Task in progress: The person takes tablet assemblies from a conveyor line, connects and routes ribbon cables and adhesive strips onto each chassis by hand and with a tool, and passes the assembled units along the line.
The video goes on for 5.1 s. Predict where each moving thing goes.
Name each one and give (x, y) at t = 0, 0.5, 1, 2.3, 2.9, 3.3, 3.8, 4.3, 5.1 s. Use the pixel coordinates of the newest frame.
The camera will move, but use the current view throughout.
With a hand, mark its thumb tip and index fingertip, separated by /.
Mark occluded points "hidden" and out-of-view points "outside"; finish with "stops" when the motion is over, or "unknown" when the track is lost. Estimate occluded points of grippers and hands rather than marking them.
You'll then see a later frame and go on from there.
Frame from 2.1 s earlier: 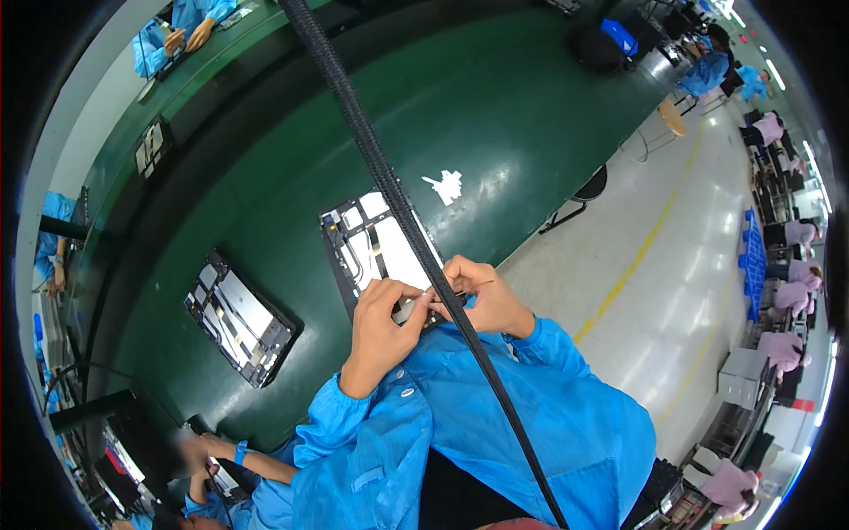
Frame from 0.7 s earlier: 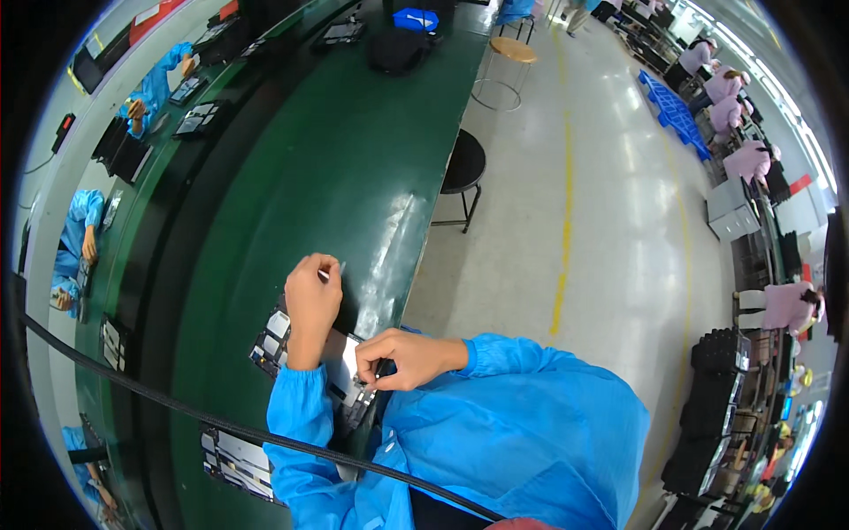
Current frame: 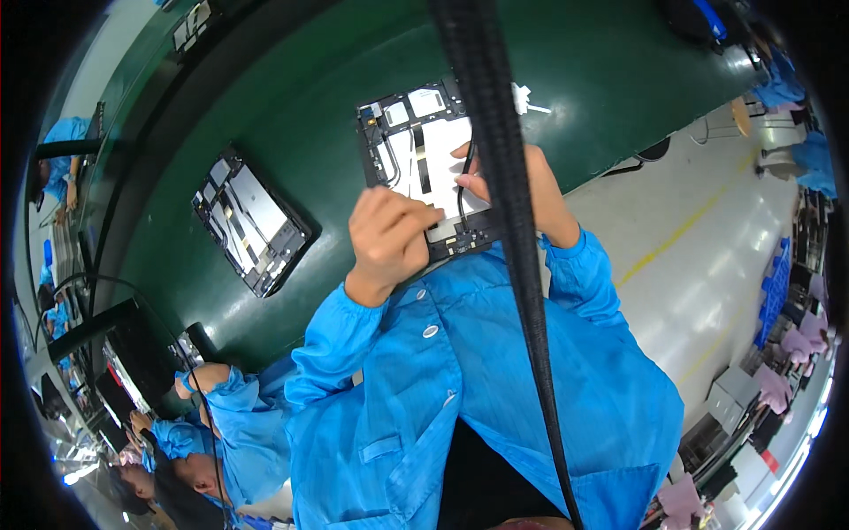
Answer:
open tablet chassis: (430, 170) (430, 170) (430, 170) (437, 177) (429, 171) (397, 159) (404, 166) (406, 206) (406, 211)
thin black ribbon cable: (463, 176) (459, 173) (457, 172) (426, 159) (430, 203) stops
left hand: (410, 221)/(434, 210) (430, 228)/(458, 214) (432, 226)/(464, 215) (410, 188)/(432, 175) (439, 262)/(433, 210) (425, 240)/(369, 186) (424, 253)/(363, 193) (355, 234)/(348, 208) (338, 220)/(345, 198)
right hand: (461, 182)/(458, 158) (457, 174)/(456, 158) (455, 174)/(454, 157) (463, 161)/(466, 128) (477, 155)/(483, 124) (461, 172)/(463, 126) (465, 165)/(460, 131) (451, 144)/(443, 133) (371, 146)/(358, 140)

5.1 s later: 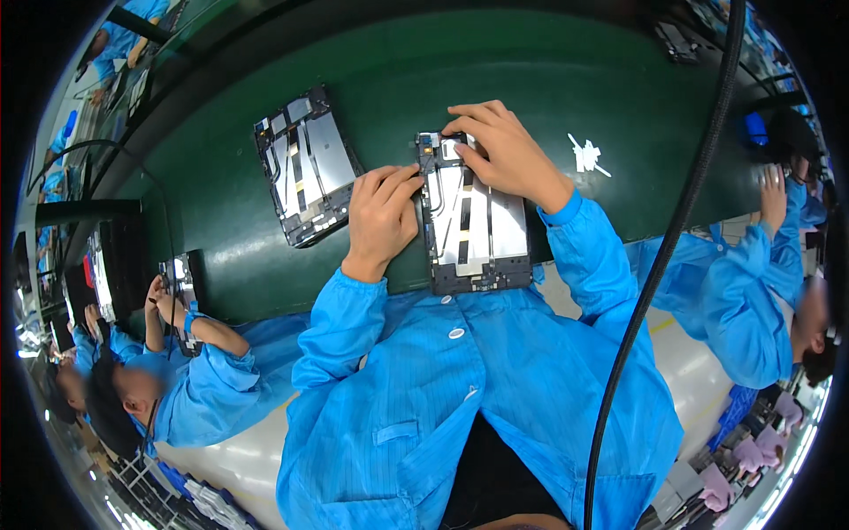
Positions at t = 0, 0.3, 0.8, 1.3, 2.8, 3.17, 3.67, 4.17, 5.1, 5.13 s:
left hand: (401, 198)/(417, 180) (398, 192)/(415, 179) (383, 197)/(416, 180) (385, 197)/(419, 178) (414, 193)/(422, 180) (417, 197)/(424, 176) (421, 193)/(426, 175) (431, 202)/(429, 175) (446, 195)/(460, 178) (449, 196)/(464, 179)
right hand: (462, 144)/(453, 133) (458, 143)/(462, 138) (466, 144)/(471, 140) (468, 150)/(473, 147) (477, 165)/(477, 160) (479, 162)/(479, 158) (478, 177)/(477, 173) (483, 174)/(479, 172) (497, 155)/(497, 147) (497, 155)/(497, 146)

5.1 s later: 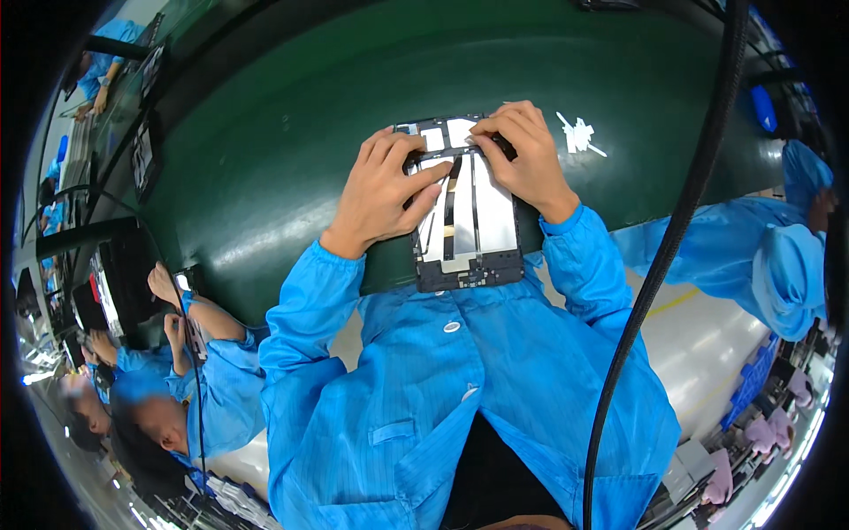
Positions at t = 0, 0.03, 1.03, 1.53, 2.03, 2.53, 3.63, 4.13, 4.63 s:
thin black ribbon cable: (474, 204) (473, 204) (475, 203) (476, 216) (474, 232) (474, 232) (472, 225) (466, 219) (459, 214)
left hand: (428, 187)/(442, 167) (431, 188)/(446, 168) (470, 218)/(488, 178) (485, 230)/(512, 195) (483, 197)/(490, 177) (477, 184)/(485, 161) (478, 181)/(484, 156) (451, 182)/(475, 162) (447, 188)/(477, 168)
right hand: (481, 139)/(480, 131) (480, 139)/(480, 130) (498, 152)/(501, 137) (501, 151)/(506, 132) (501, 154)/(506, 134) (501, 155)/(505, 134) (493, 135)/(503, 117) (459, 132)/(468, 118) (451, 135)/(466, 125)

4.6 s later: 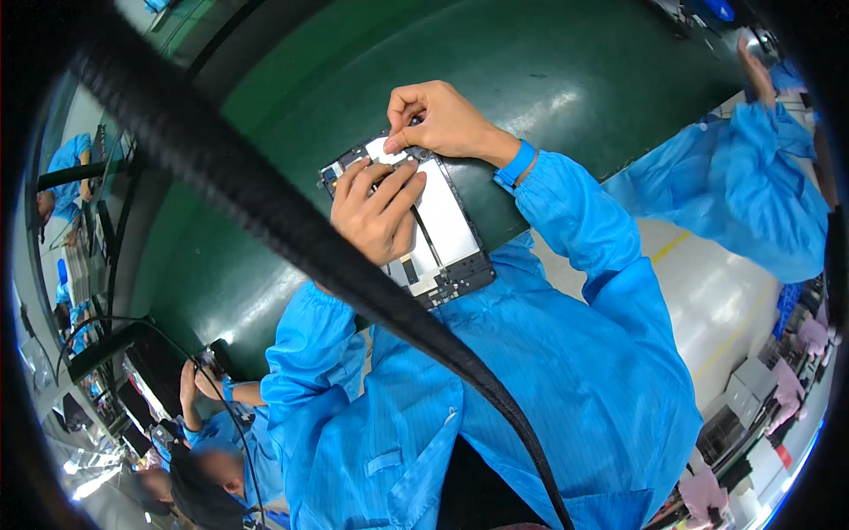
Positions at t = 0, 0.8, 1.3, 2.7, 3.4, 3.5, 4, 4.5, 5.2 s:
left hand: (400, 206)/(422, 175) (398, 211)/(411, 186) (398, 213)/(407, 194) (408, 206)/(410, 194) (414, 202)/(415, 176) (386, 197)/(376, 163) (379, 299)/(378, 273) (390, 296)/(386, 272) (390, 294)/(385, 275)
right hand: (386, 149)/(398, 133) (385, 148)/(400, 141) (383, 152)/(400, 143) (434, 158)/(383, 126) (430, 157)/(388, 129) (428, 153)/(388, 124) (409, 221)/(389, 216) (387, 250)/(379, 239) (371, 255)/(366, 249)

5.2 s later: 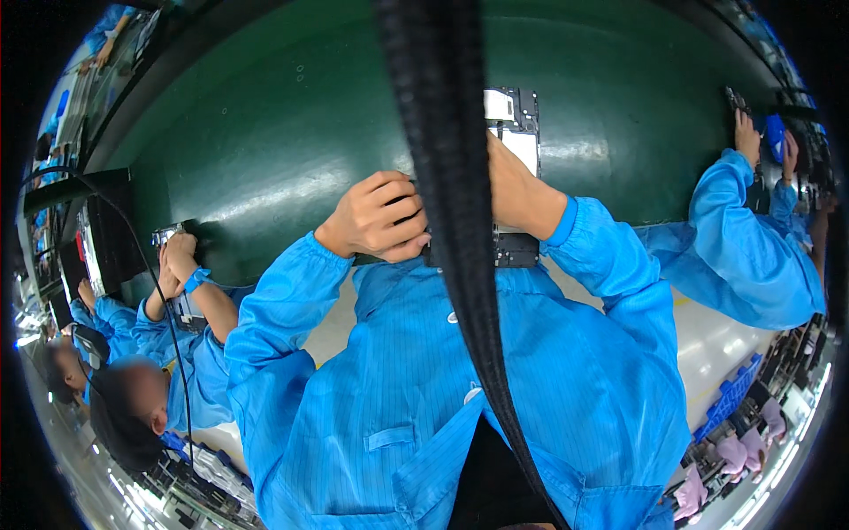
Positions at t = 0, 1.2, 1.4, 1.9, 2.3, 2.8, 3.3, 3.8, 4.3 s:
left hand: (422, 232)/(426, 210) (416, 205)/(424, 186) (415, 206)/(424, 186) (416, 202)/(424, 182) (415, 204)/(423, 185) (414, 195)/(421, 176) (419, 198)/(425, 178) (412, 182)/(421, 164) (415, 184)/(420, 166)
right hand: (436, 180)/(436, 171) (446, 161)/(438, 157) (443, 161)/(436, 157) (441, 162)/(436, 154) (438, 162)/(433, 156) (437, 153)/(428, 147) (432, 151)/(426, 144) (432, 142)/(424, 135) (438, 134)/(433, 127)

